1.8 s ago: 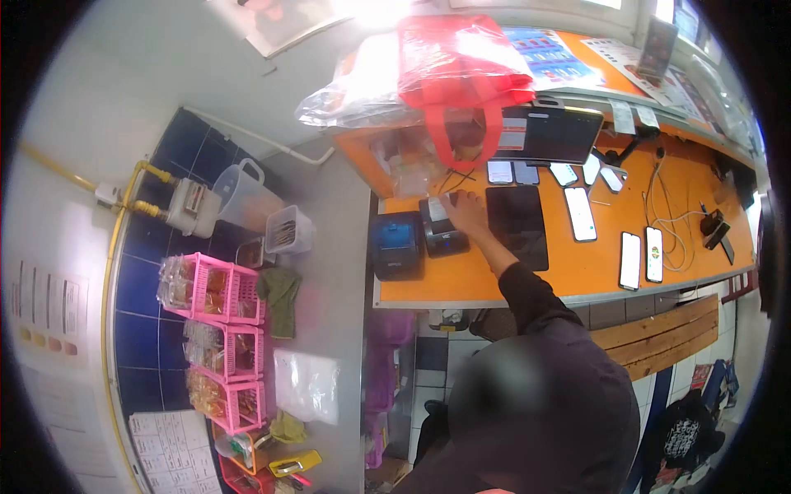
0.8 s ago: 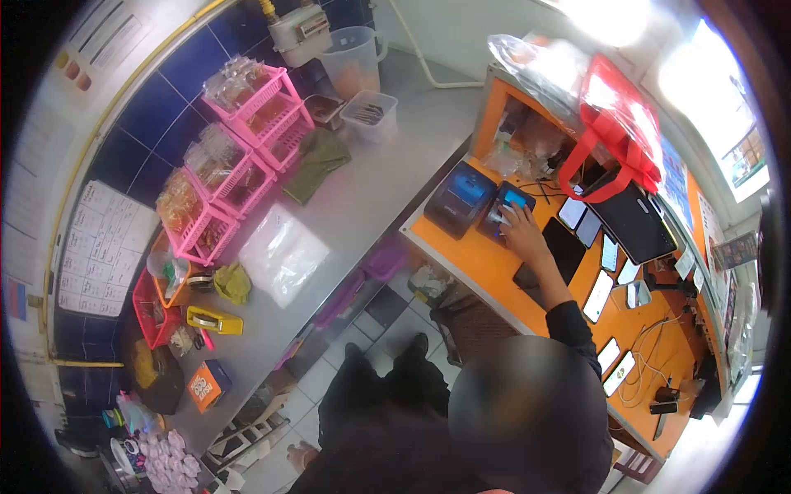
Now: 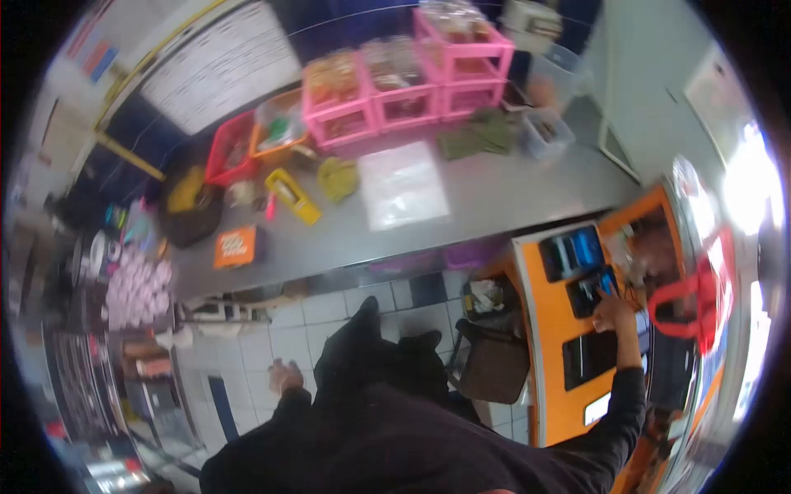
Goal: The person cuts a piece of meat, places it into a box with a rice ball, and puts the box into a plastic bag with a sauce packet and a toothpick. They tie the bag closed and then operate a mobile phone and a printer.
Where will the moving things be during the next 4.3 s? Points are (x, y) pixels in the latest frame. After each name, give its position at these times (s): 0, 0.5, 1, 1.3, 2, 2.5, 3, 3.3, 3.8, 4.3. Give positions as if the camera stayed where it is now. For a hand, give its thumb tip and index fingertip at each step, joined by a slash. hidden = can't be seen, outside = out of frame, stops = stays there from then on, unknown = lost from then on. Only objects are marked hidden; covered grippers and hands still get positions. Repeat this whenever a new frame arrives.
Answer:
white paper receipt: (602, 296) (387, 287) (234, 247) (228, 243) (235, 242) (242, 240) stops
orange and navy food box: (237, 247) (237, 247) (237, 249) (241, 247) (252, 247) (260, 248) stops
left hand: (291, 360)/(279, 358) (220, 296)/(211, 291) (223, 245)/(223, 234) (223, 247)/(217, 226) (236, 266)/(240, 232) (248, 258)/(248, 228) (249, 260)/(249, 228) (249, 265)/(250, 229) (248, 267)/(251, 232) (249, 260)/(251, 231)
right hand: (601, 325)/(599, 316) (394, 278)/(393, 272) (228, 247)/(219, 235) (230, 240)/(223, 231) (248, 257)/(233, 234) (255, 260)/(242, 233) stops

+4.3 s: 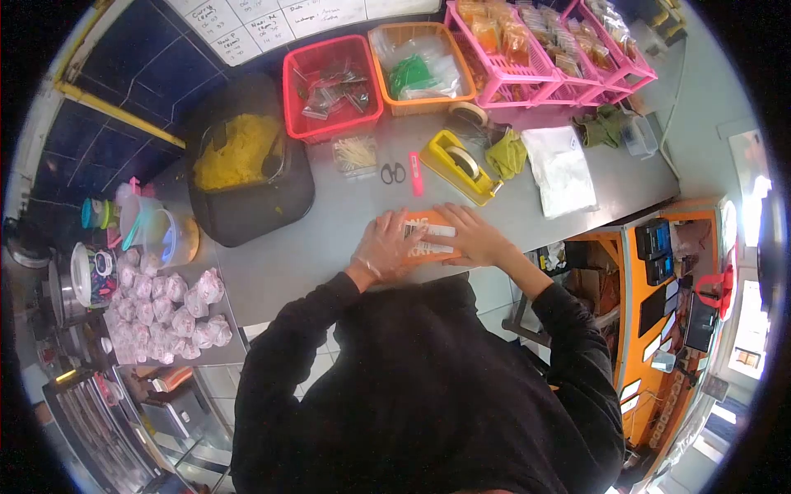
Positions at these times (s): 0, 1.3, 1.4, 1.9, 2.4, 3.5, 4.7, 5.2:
white paper receipt: (431, 238) (434, 241) (436, 240) (438, 239) (438, 239) (445, 222) stops
orange and navy food box: (426, 236) (426, 235) (428, 234) (435, 234) (435, 233) (440, 217) stops
left hand: (417, 259)/(425, 221) (425, 259)/(435, 226) (426, 257)/(437, 225) (428, 257)/(437, 225) (425, 260)/(437, 226) (440, 240)/(441, 211) stops
right hand: (446, 260)/(424, 233) (443, 240)/(448, 218) (452, 258)/(448, 235) (487, 173)/(489, 177) (505, 172)/(496, 173) (456, 233)/(456, 239) (448, 241)/(456, 241) (518, 189)/(520, 188)

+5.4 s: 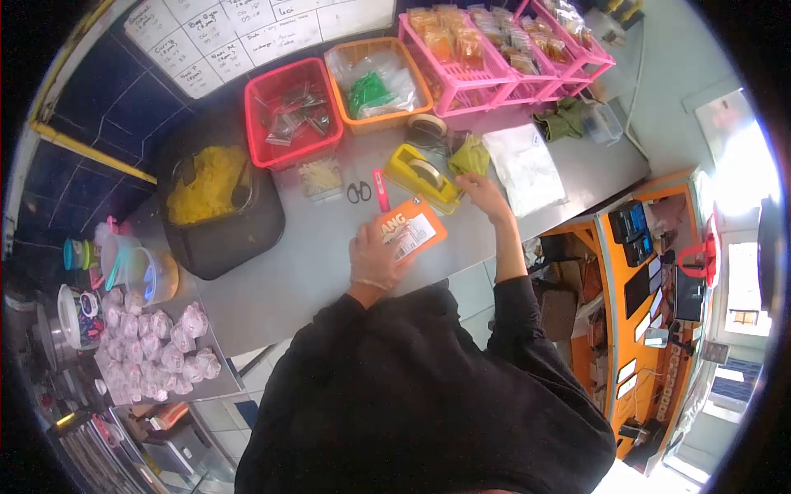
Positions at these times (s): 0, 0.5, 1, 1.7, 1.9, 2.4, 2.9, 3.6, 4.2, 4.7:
white paper receipt: (413, 235) (411, 235) (413, 235) (417, 250) (417, 251) (419, 249) hidden hidden hidden hidden
orange and navy food box: (408, 230) (407, 231) (409, 230) (412, 245) (411, 246) (415, 243) (401, 242) stops
left hand: (411, 256)/(406, 224) (409, 257)/(405, 224) (410, 256)/(405, 223) (407, 269)/(406, 240) (407, 269)/(405, 241) (408, 270)/(407, 236) (369, 361)/(356, 317) outside outside outside
right hand: (458, 176)/(458, 182) (460, 186)/(465, 195) (466, 202)/(470, 201) (426, 228)/(425, 219) (423, 222)/(420, 217) (439, 214)/(435, 202) (364, 312)/(363, 305) (250, 466)/(252, 462) (171, 483)/(173, 481) (148, 480)/(142, 479)

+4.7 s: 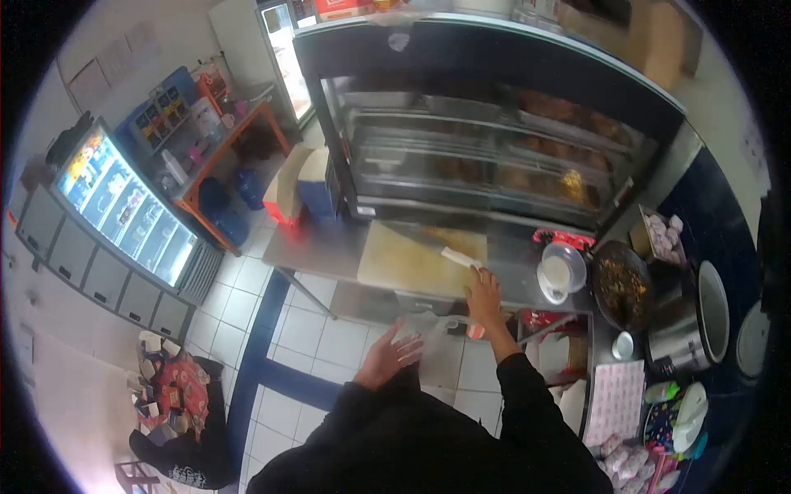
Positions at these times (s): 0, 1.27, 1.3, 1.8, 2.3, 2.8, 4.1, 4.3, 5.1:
left hand: (393, 328)/(403, 318) (429, 265)/(435, 279) (440, 268)/(446, 285) (543, 477)/(538, 467) outside unknown
right hand: (464, 286)/(473, 267) (474, 300)/(476, 302) (475, 310)/(477, 314) outside unknown

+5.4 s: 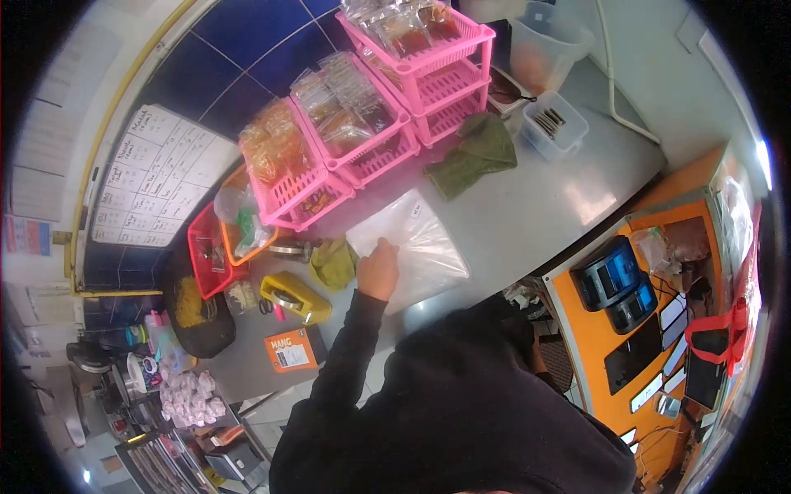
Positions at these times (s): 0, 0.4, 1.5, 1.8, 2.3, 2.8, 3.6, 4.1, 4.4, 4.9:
clear plastic bag: (409, 249) (401, 246) (448, 259) (450, 253) (443, 235) (453, 268) (442, 252) (423, 219) (348, 228) (256, 308)
left hand: (394, 246)/(386, 248) (373, 227)/(367, 224) (447, 236)/(435, 194) (415, 202)/(418, 195) (408, 171)/(395, 164) (444, 240)/(441, 249) (388, 232)/(397, 230) (425, 250)/(432, 236) (404, 291)/(391, 264) (260, 364)/(242, 350)
right hand: (519, 339)/(521, 336) (519, 328)/(520, 322) (478, 222)/(459, 217) (503, 223)/(485, 223) (488, 216)/(487, 217) (454, 241)/(484, 242) (470, 230)/(490, 243) (427, 269)/(427, 249) (356, 232)/(341, 220) (215, 259)/(220, 254)

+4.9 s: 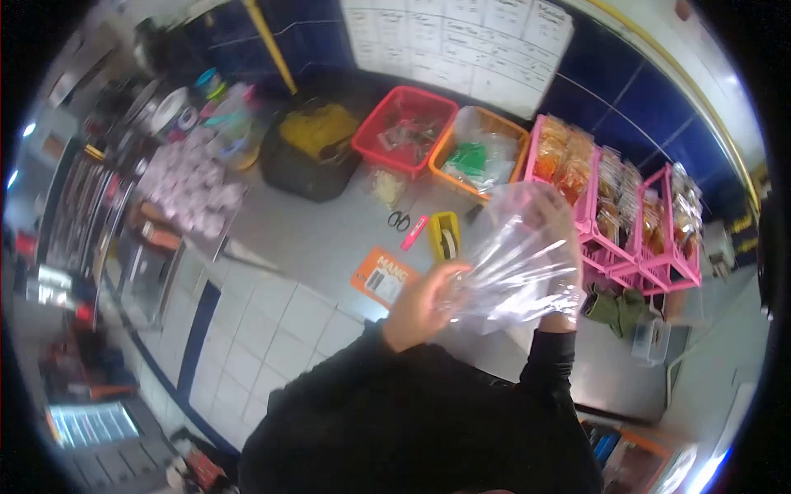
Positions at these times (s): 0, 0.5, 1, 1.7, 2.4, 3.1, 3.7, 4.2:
clear plastic bag: (517, 259) (382, 210) (393, 213) (413, 217) (399, 207) (387, 236) (333, 252) (308, 247)
left hand: (466, 302)/(464, 272) (355, 268)/(378, 229) (374, 255)/(385, 238) (332, 214)/(322, 190) (366, 275)/(387, 244) (313, 227)/(310, 238) (311, 229)/(314, 220) (263, 210)/(272, 219)
right hand: (538, 189)/(527, 184) (377, 155)/(383, 152) (420, 159)/(408, 152) (479, 181)/(478, 180) (398, 167)/(423, 160) (407, 193)/(420, 184) (327, 225)/(338, 214) (335, 273)/(336, 270)

